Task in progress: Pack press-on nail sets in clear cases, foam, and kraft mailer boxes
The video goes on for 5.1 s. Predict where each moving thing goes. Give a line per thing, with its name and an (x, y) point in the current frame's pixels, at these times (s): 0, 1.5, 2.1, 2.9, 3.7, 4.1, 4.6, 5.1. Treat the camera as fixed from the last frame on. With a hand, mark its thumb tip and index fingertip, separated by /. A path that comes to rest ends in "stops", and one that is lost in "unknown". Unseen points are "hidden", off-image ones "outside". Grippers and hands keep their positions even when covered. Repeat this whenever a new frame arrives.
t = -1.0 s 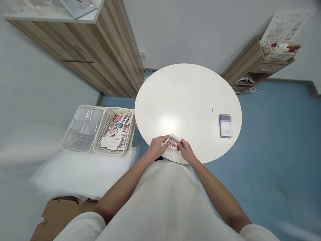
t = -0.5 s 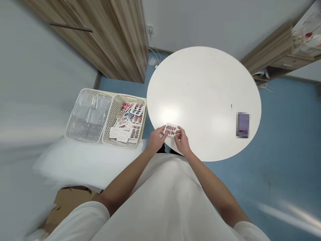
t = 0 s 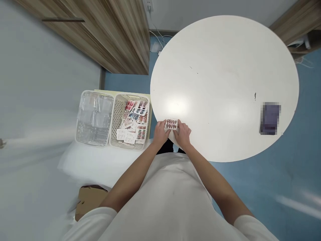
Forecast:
white card of reddish press-on nails: (172, 125) (166, 114) stops
clear hinged plastic case: hidden hidden hidden hidden hidden (96, 123) (95, 123) (95, 134)
left hand: (169, 130)/(167, 121) (167, 129)/(164, 119) (167, 132)/(165, 123) (162, 176)/(160, 166) (119, 177)/(118, 165) (98, 138)/(95, 131) (97, 129)/(100, 126) (85, 140)/(89, 135)
right hand: (175, 130)/(178, 120) (170, 127)/(168, 118) (176, 132)/(173, 122) (186, 167)/(177, 163) (136, 146)/(133, 142) (110, 134)/(100, 127) (108, 133)/(99, 127) (106, 144)/(99, 135)

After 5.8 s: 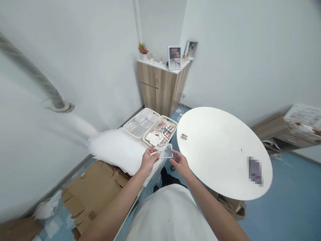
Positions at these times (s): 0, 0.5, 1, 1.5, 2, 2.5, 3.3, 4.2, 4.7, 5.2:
clear hinged plastic case: (165, 152) (195, 165) (228, 173) (235, 168) (228, 162) (225, 158) (222, 154) (226, 158) (232, 160) (226, 165)
left hand: (160, 153)/(154, 146) (191, 164)/(184, 151) (225, 168)/(221, 154) (227, 166)/(221, 162) (223, 157)/(219, 157) (218, 160)/(214, 150) (217, 162)/(219, 150) (220, 167)/(220, 153) (218, 172)/(218, 160) (217, 168)/(215, 168)
right hand: (170, 159)/(170, 152) (203, 175)/(206, 165) (232, 172)/(229, 163) (240, 172)/(240, 172) (234, 166)/(232, 166) (231, 161)/(230, 160) (223, 162)/(226, 153) (229, 166)/(232, 158) (240, 164)/(234, 164) (234, 164)/(226, 162)

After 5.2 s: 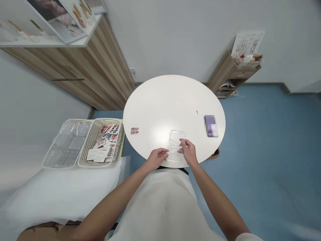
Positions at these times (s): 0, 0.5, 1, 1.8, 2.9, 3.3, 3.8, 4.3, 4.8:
clear hinged plastic case: (176, 147) (177, 141) (176, 138) (176, 130) stops
left hand: (168, 154)/(169, 152) (172, 148)/(171, 146) (170, 151)/(169, 145) (173, 142)/(169, 137) (140, 165)/(139, 159) (134, 160)/(134, 154) (131, 146)/(130, 141) (133, 136)/(133, 126) (134, 139)/(134, 128)
right hand: (183, 140)/(179, 140) (181, 151)/(182, 144) (179, 151)/(180, 143) (178, 145)/(181, 135) (175, 154)/(181, 143) (168, 159)/(171, 147) (154, 142)/(152, 138) (138, 136)/(140, 127) (140, 137)/(141, 129)

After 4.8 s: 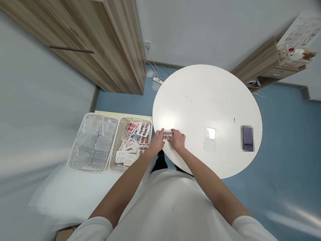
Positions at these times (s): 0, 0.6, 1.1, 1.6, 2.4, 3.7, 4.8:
white card of reddish press-on nails: (168, 135) (194, 147) (211, 151) (210, 146) (210, 145) (211, 169) (221, 186)
clear hinged plastic case: (210, 139) (210, 139) (210, 139) (210, 139) (210, 140) (212, 160) (220, 181)
left hand: (164, 142)/(164, 129) (186, 151)/(188, 138) (204, 155)/(206, 144) (202, 150)/(205, 139) (206, 151)/(201, 138) (208, 164)/(202, 158) (211, 178)/(207, 169)
right hand: (170, 140)/(171, 131) (194, 152)/(196, 139) (210, 156)/(212, 144) (209, 151)/(210, 141) (209, 151)/(210, 140) (211, 174)/(216, 160) (237, 179)/(225, 168)

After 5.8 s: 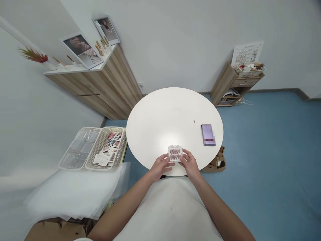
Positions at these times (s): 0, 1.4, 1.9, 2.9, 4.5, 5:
white card of reddish press-on nails: (175, 154) (136, 144) (134, 137) stops
clear hinged plastic case: (175, 154) (136, 144) (134, 137) stops
left hand: (169, 156)/(171, 154) (135, 148)/(131, 143) (132, 142)/(130, 138) (133, 159)/(130, 154) (80, 194)/(84, 189) (85, 187)/(92, 185)
right hand: (181, 156)/(182, 150) (139, 148)/(144, 141) (134, 142)/(140, 136) (142, 154)/(145, 148) (97, 196)/(93, 188) (98, 193)/(94, 187)

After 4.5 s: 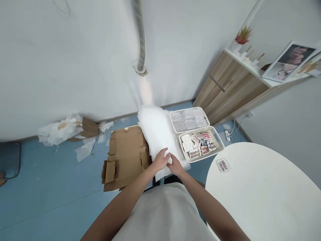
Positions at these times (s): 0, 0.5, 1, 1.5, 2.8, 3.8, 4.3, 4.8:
white foam sheet: (160, 137) (160, 136) (160, 135) (161, 142) (228, 216) (266, 216) (265, 212) (273, 218)
left hand: (170, 153)/(169, 149) (168, 146)/(168, 147) (162, 145)/(163, 148) (162, 152)/(163, 154) (223, 206)/(215, 183) (255, 217)/(255, 206) (237, 210)/(244, 206) (235, 210)/(242, 209)
right hand: (168, 163)/(168, 152) (166, 159)/(166, 148) (168, 152)/(168, 145) (171, 151)/(172, 143) outside/(262, 223) outside (251, 240)/(262, 237) outside

